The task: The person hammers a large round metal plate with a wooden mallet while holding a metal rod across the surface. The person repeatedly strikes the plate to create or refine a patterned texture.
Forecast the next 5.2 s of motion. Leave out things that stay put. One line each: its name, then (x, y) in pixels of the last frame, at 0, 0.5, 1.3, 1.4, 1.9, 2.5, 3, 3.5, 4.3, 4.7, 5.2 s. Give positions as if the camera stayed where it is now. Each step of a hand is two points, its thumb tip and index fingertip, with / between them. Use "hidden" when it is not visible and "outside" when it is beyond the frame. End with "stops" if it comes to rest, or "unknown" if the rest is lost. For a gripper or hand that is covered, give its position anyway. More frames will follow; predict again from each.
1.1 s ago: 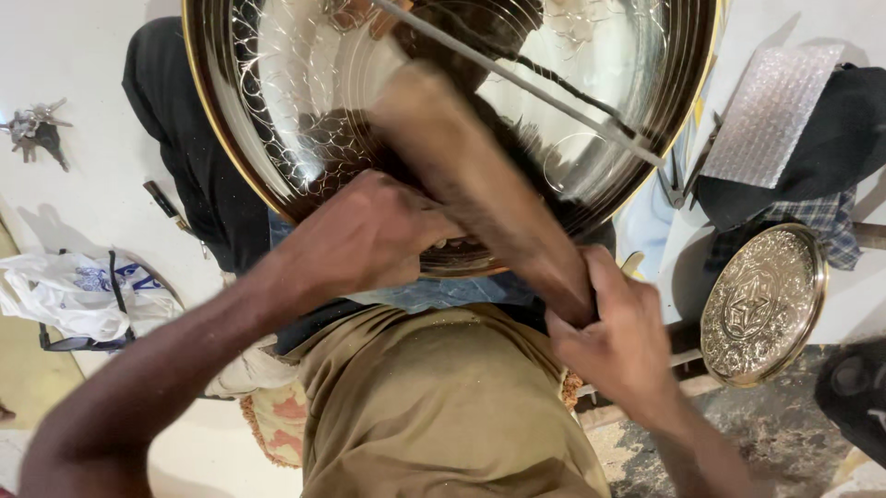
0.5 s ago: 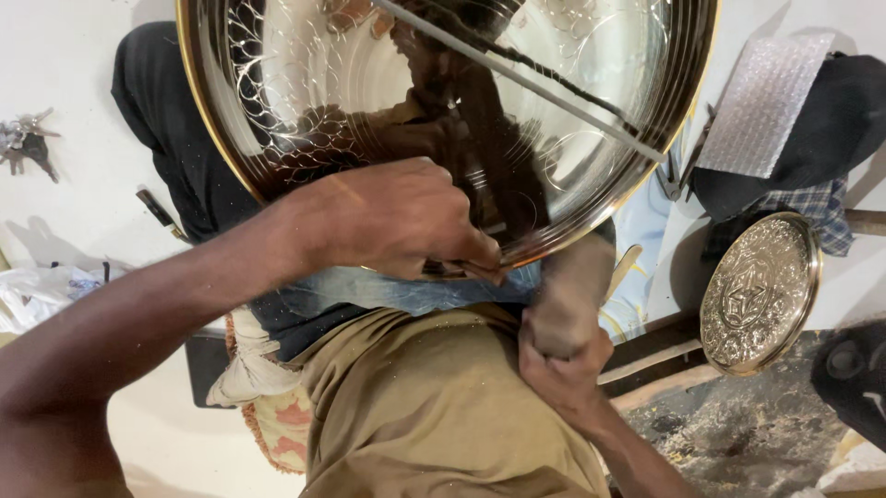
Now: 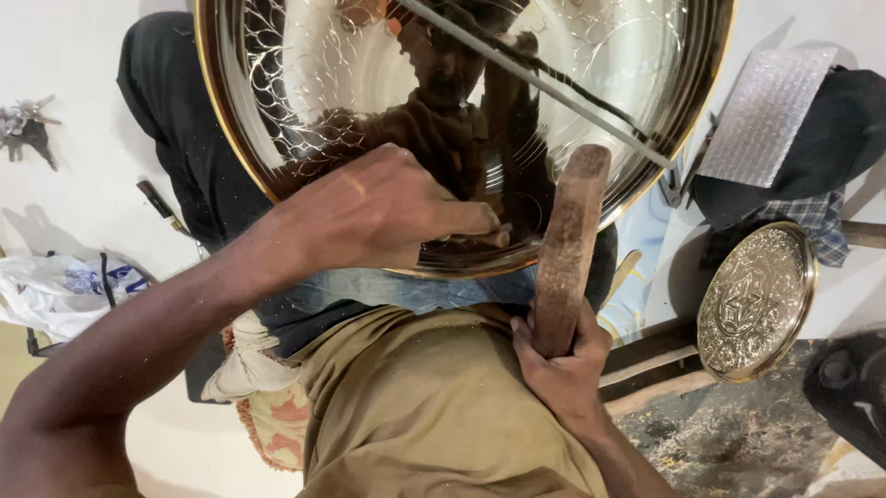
wooden mallet stick: (569, 252) (539, 230) (429, 172) (437, 111) (397, 198) (515, 121) (377, 193) (411, 200) (556, 168) (578, 211) (546, 251)
small metal chisel: (487, 238) (487, 230) (425, 217) (416, 215) (418, 212) (420, 209) hidden hidden (493, 219) (507, 228) (503, 241)
left hand: (435, 216)/(488, 215) (417, 220)/(476, 222) (399, 244)/(417, 205) (395, 241)/(415, 203) (401, 245)/(390, 211) (411, 215)/(421, 190) (402, 235)/(403, 194) (411, 244)/(420, 227) (424, 239)/(480, 201) (449, 232)/(485, 223) (444, 224)/(512, 236)
right hand: (520, 321)/(542, 310) (543, 316)/(567, 291) (591, 263)/(577, 220) (583, 252)/(582, 210) (553, 244)/(549, 186) (553, 251)/(575, 200) (560, 252)/(533, 175) (571, 249)/(560, 209) (575, 300)/(599, 264) (559, 325)/(581, 296) (528, 318)/(555, 314)

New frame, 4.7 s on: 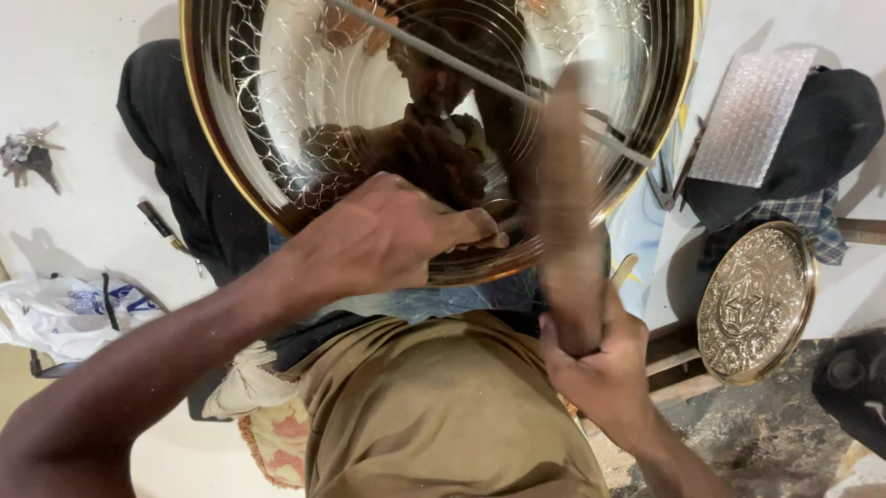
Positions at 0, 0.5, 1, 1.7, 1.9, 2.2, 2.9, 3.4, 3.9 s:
wooden mallet stick: (569, 214) (540, 256) (573, 292) (646, 230) (495, 215) (559, 218) (594, 270) (553, 260) (457, 190)
small metal chisel: (498, 232) (494, 245) (490, 260) (485, 234) (467, 222) (438, 203) (476, 239) (475, 236) hidden
left hand: (441, 239)/(477, 229) (435, 230)/(502, 240) (438, 232)/(501, 241) (432, 243)/(478, 219) (420, 231)/(459, 221) (393, 212)/(448, 182) (418, 213)/(485, 222) (424, 211)/(463, 219) (388, 240)/(431, 207)
right hand: (555, 328)/(576, 299) (525, 323)/(551, 319) (526, 324)/(548, 318) (549, 310)/(565, 286) (555, 315)/(572, 279) (530, 312)/(550, 299) (536, 321)/(560, 315) (539, 315)/(557, 300) (561, 286)/(569, 240)

